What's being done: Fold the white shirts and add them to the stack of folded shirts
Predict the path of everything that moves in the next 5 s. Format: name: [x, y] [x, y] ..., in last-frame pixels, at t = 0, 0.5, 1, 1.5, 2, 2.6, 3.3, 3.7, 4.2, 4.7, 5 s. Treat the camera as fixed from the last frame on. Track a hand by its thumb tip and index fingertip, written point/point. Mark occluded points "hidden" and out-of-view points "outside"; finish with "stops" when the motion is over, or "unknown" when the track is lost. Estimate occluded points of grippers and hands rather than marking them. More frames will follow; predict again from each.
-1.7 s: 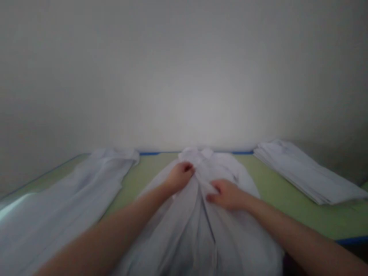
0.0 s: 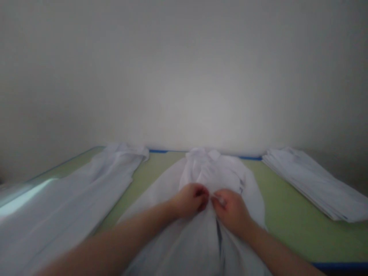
left hand: [206, 200]/[207, 204] [208, 198]/[208, 204] [208, 200]/[208, 202] [210, 201]/[206, 192] [207, 202]/[205, 194] [208, 199]/[205, 193] [205, 204]/[205, 199] [205, 206]/[206, 201] [209, 197]/[206, 197] [207, 200]/[207, 198] [209, 200]/[211, 199]
right hand: [215, 199]/[212, 200] [214, 202]/[216, 210] [214, 204]/[211, 205] [214, 200]/[214, 204] [214, 203]/[217, 211] [216, 202]/[218, 210] [218, 208]/[213, 212] [214, 209]/[215, 214] [213, 212]/[209, 209] [211, 204]/[207, 207] [215, 202]/[212, 204]

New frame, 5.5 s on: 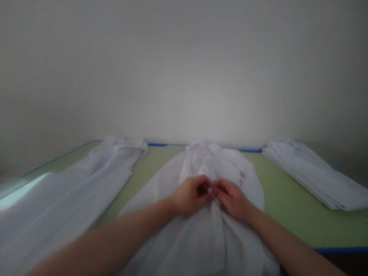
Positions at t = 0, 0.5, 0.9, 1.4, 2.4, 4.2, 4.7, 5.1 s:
white long-sleeved shirt: [205, 218] [203, 215] [209, 224] [207, 231] [203, 197] [199, 250] [195, 264] [196, 256]
left hand: [214, 196]/[211, 192] [207, 192]/[206, 190] [208, 260]/[210, 257] [184, 261]/[192, 259] [191, 145]/[190, 148] unknown
right hand: [214, 190]/[213, 193] [236, 226]/[221, 203] outside/[235, 271] [240, 241]/[230, 228] [225, 155]/[225, 151] [236, 141]/[236, 142] [248, 154]/[247, 148] [239, 136]/[242, 144]

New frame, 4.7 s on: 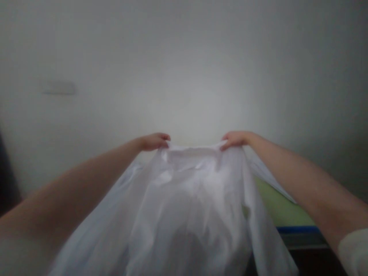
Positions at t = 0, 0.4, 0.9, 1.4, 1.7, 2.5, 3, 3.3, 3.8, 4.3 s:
white long-sleeved shirt: [190, 234] [190, 226] [195, 222] [194, 218] [195, 210] [196, 201] stops
left hand: [168, 148]/[168, 146] [171, 137]/[178, 141] [183, 162]/[181, 165] [182, 177]/[189, 173] [187, 169]/[189, 168] [198, 160]/[198, 163] [198, 161]/[198, 161] stops
right hand: [221, 151]/[224, 149] [215, 140]/[221, 147] [215, 159]/[219, 162] [208, 170]/[208, 166] [211, 169]/[209, 168] [197, 160]/[201, 164] [202, 159]/[201, 161] stops

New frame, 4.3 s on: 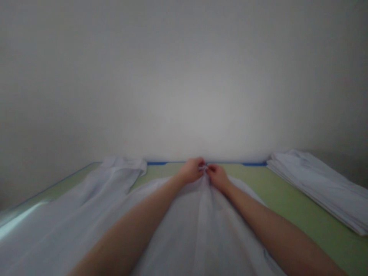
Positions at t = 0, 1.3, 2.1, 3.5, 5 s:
white long-sleeved shirt: [201, 234] [201, 236] [201, 237] [199, 224] [198, 224]
left hand: [202, 171]/[204, 167] [203, 173]/[200, 171] [203, 174]/[203, 172] [179, 168]/[180, 165] [263, 181]/[267, 176]
right hand: [206, 170]/[204, 171] [205, 176]/[204, 176] [205, 175]/[206, 178] [242, 170]/[240, 166] [271, 174]/[268, 173]

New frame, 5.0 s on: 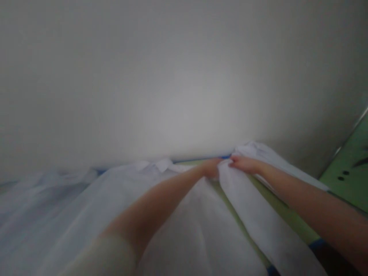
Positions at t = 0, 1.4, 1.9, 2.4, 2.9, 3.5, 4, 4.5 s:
white long-sleeved shirt: [158, 234] [170, 241] [160, 241] stops
left hand: [224, 175]/[227, 170] [181, 157]/[188, 168] [152, 194]/[157, 171] unknown
right hand: [230, 168]/[228, 167] [196, 161]/[190, 154] [158, 189]/[162, 177] [165, 183]/[163, 181] [171, 178]/[170, 182] [157, 189]/[159, 185] [161, 185]/[163, 187] [166, 182]/[168, 185]

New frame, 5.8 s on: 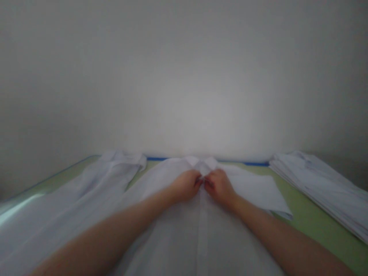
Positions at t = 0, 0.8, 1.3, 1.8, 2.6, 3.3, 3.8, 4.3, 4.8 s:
right hand: [206, 184]/[205, 185] [204, 181]/[203, 178] [206, 181]/[204, 179] [207, 182]/[203, 180] [206, 183]/[203, 183] [206, 183]/[203, 185] [206, 180]/[207, 179] [206, 182]/[206, 182] [205, 182]/[207, 182]

